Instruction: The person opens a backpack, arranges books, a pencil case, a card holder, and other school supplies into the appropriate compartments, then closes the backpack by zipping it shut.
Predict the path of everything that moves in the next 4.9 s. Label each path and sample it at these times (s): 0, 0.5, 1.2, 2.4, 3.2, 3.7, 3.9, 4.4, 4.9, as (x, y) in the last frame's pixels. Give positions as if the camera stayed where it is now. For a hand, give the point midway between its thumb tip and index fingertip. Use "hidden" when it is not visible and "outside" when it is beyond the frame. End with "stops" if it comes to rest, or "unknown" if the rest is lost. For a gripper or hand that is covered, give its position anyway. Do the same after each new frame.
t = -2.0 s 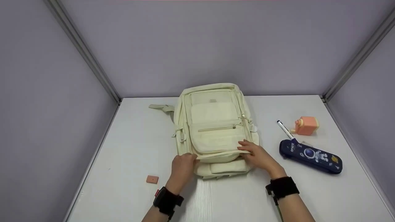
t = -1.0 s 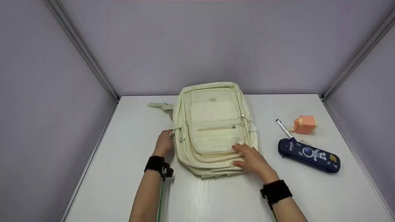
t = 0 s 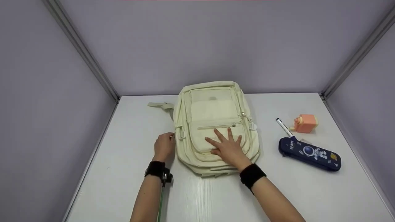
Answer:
left hand: (174, 136) (176, 133) (175, 140) (177, 153) (192, 166) (194, 161) (192, 162) (195, 163) (191, 155)
right hand: (207, 146) (206, 141) (206, 141) (208, 134) (207, 133) (201, 142) (194, 157) (196, 163) (196, 164)

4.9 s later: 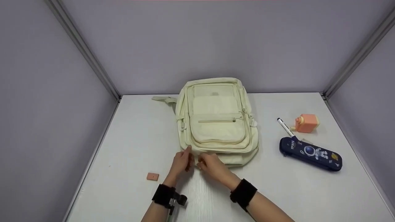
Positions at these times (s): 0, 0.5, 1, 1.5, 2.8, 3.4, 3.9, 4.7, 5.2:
left hand: (191, 154) (192, 152) (192, 149) (191, 148) (220, 152) (224, 149) (224, 150) (221, 156) (216, 159)
right hand: (197, 163) (200, 161) (215, 160) (231, 159) (247, 156) (245, 156) (259, 152) (262, 141) (259, 132)

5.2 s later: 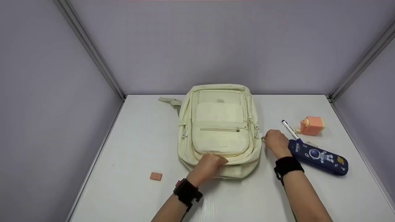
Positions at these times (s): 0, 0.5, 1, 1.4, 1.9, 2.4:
left hand: (220, 165) (220, 166) (227, 167) (223, 160) (225, 160) (226, 156)
right hand: (265, 138) (264, 129) (262, 130) (253, 120) (250, 120) (249, 118)

